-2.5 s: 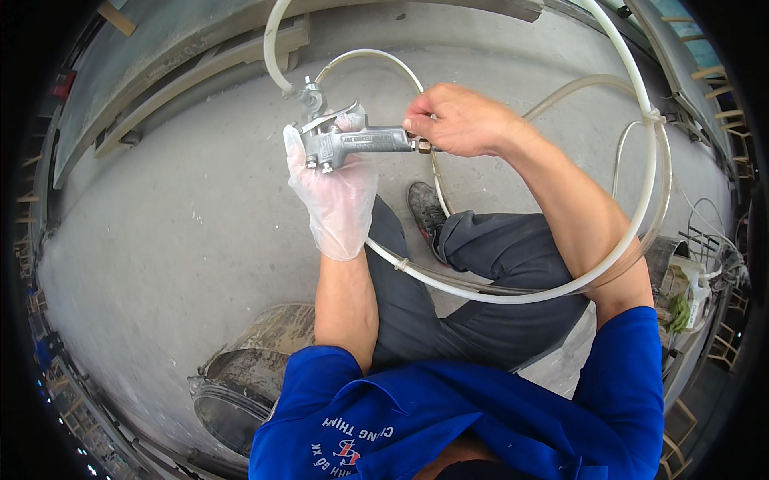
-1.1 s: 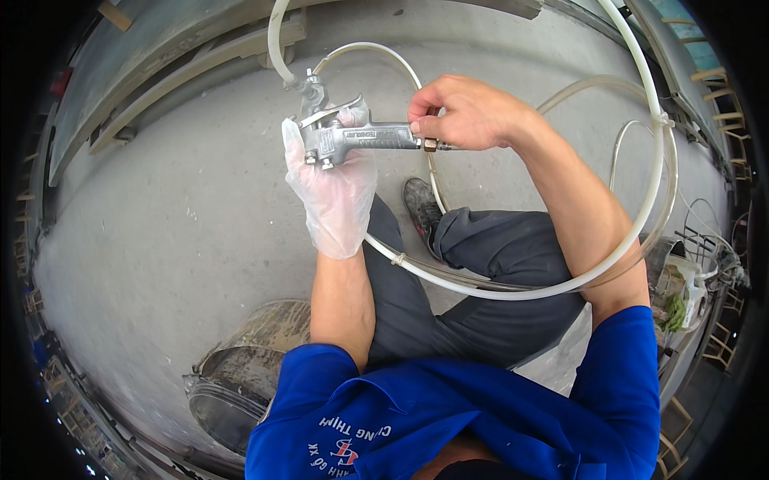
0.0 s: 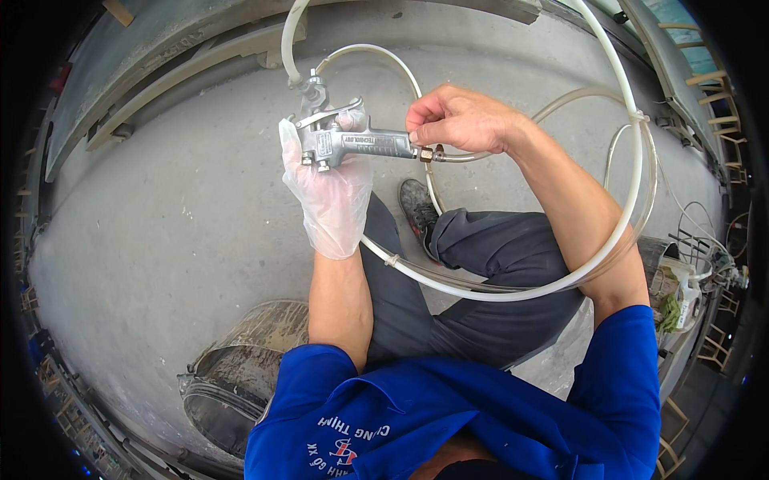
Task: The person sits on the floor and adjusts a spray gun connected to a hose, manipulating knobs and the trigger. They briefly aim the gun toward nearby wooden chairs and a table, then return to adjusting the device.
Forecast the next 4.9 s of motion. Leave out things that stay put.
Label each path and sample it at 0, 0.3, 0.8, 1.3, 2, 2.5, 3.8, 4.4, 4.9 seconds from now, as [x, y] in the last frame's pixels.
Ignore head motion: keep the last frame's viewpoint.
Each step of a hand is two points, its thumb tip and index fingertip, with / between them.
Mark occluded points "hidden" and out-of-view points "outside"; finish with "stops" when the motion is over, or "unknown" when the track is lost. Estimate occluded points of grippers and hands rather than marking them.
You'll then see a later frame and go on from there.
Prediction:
silver spray gun: [340, 138] [342, 126] [341, 126] [342, 127] [341, 124] [340, 125] [390, 116] [677, 31] hidden
white and clear twin hose: [499, 294] [495, 284] [493, 291] [495, 290] [491, 289] [491, 289] [480, 286] [477, 248] [502, 276]
left hand: [281, 128]/[322, 108] [288, 119]/[328, 107] [288, 117]/[329, 102] [291, 118]/[331, 101] [287, 116]/[330, 103] [285, 118]/[327, 104] [357, 100]/[392, 97] [382, 148]/[381, 131] [429, 134]/[410, 139]
right hand: [413, 141]/[414, 145] [405, 119]/[409, 112] [412, 125]/[409, 118] [412, 126]/[416, 129] [416, 93]/[408, 87] [407, 124]/[409, 123] [407, 138]/[385, 90] unknown

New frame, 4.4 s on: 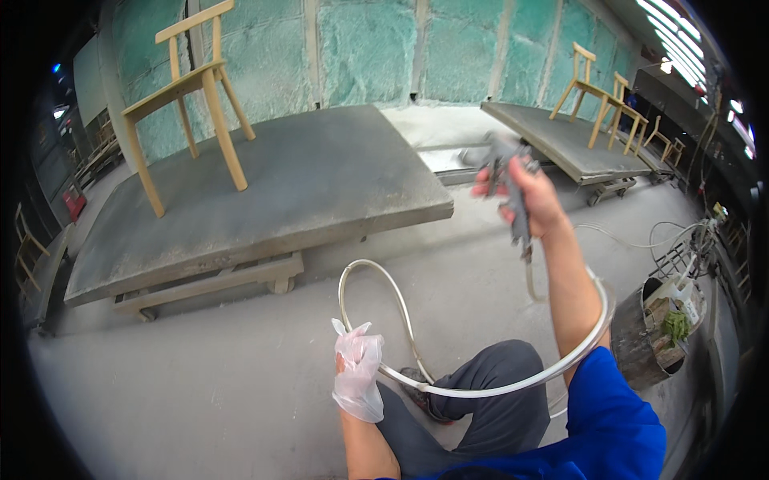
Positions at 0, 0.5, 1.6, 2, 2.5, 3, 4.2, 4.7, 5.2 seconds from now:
silver spray gun: [511, 174] [655, 31] [674, 36] [672, 44] [676, 47] [683, 49] [419, 305] [420, 311] [421, 313]
white and clear twin hose: [463, 392] [488, 402] [514, 407] [509, 402] [513, 406] [512, 407] [438, 410] [440, 398] [439, 399]
left hand: [377, 348]/[374, 337] [404, 331]/[393, 338] [418, 335]/[402, 341] [401, 328]/[386, 334] [404, 330]/[389, 334] [407, 330]/[390, 334] [368, 329]/[355, 326] stops
right hand: [510, 153]/[488, 150] [662, 13]/[641, 12] unknown

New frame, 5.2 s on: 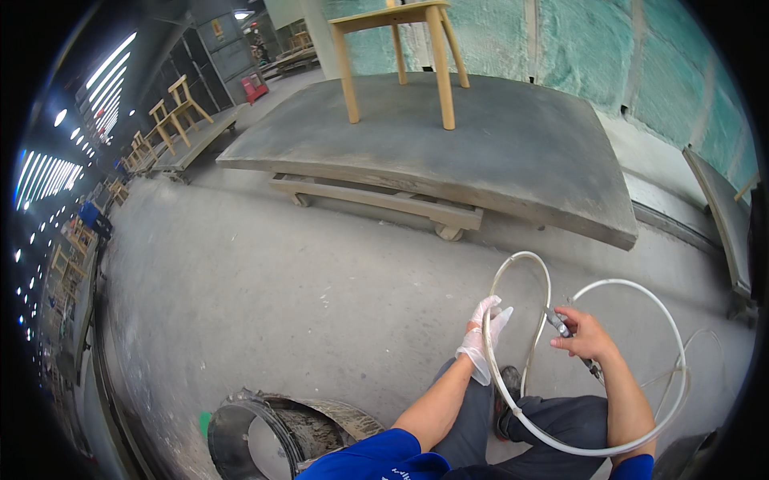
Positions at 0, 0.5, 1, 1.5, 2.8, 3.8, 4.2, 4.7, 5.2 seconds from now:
silver spray gun: [561, 325] [573, 299] [585, 296] [611, 279] [636, 278] [629, 277] stops
white and clear twin hose: [517, 412] [494, 418] [499, 426] [499, 426] [502, 414] stops
left hand: [509, 314]/[498, 302] [498, 305]/[490, 295] [500, 305]/[494, 297] [500, 305]/[494, 298] [495, 302]/[490, 295] [489, 299]/[487, 293] stops
right hand: [550, 344]/[555, 309] [564, 307]/[565, 281] [586, 306]/[577, 280] [621, 284]/[603, 260] [647, 272]/[632, 260] [638, 272]/[626, 259] stops

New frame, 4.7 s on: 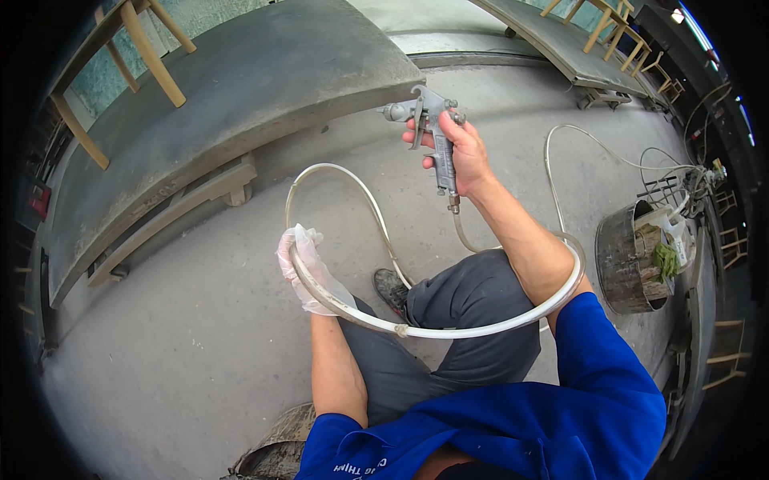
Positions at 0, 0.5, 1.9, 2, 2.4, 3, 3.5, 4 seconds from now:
silver spray gun: [434, 121] [431, 122] [429, 122] [428, 123] [422, 127] stops
right hand: [442, 110]/[419, 108] [441, 109]/[418, 108] [441, 109]/[419, 109] [440, 109]/[419, 108] [428, 117]/[411, 115] [422, 121]/[406, 118] [431, 113]/[412, 115] [413, 137]/[406, 118]

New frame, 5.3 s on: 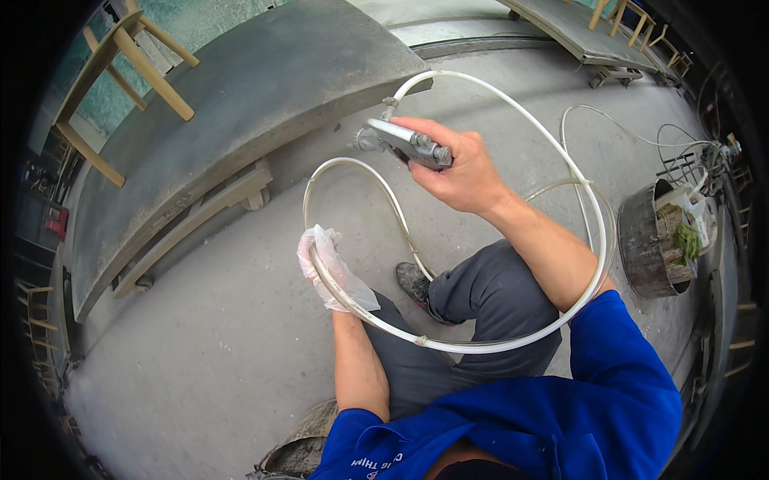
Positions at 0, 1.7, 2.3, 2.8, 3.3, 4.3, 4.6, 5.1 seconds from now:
silver spray gun: [404, 143] [426, 121] [426, 119] [430, 121] [431, 119] [434, 133] [435, 133] [428, 134]
white and clear twin hose: [421, 341] [420, 339] [421, 330] [420, 328] [412, 330] [398, 332] [398, 331] [405, 333]
right hand: [416, 164]/[392, 121] [429, 139]/[422, 104] [431, 139]/[424, 109] [427, 139]/[426, 118] [423, 135]/[422, 118] [421, 143]/[425, 139] [423, 143]/[426, 141] [417, 145]/[421, 139]

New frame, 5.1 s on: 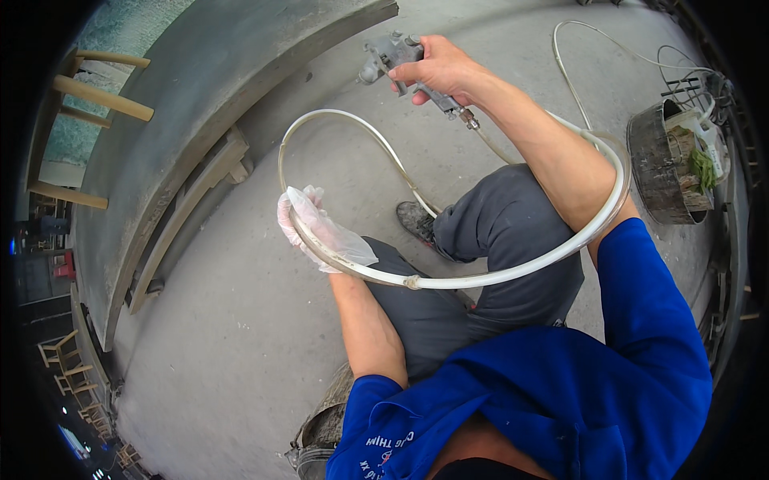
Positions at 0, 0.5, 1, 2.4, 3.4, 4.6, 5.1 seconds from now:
silver spray gun: [398, 60] [381, 61] [385, 54] [433, 54] [445, 58] stops
white and clear twin hose: [412, 282] [416, 287] [414, 286] [400, 268] [392, 259] [379, 263] [370, 263]
right hand: [387, 75]/[392, 68] [377, 83]/[372, 61] [374, 71]/[372, 64] [427, 34]/[424, 48] [437, 39]/[435, 55] [428, 44]/[432, 58] [426, 47]/[421, 55]

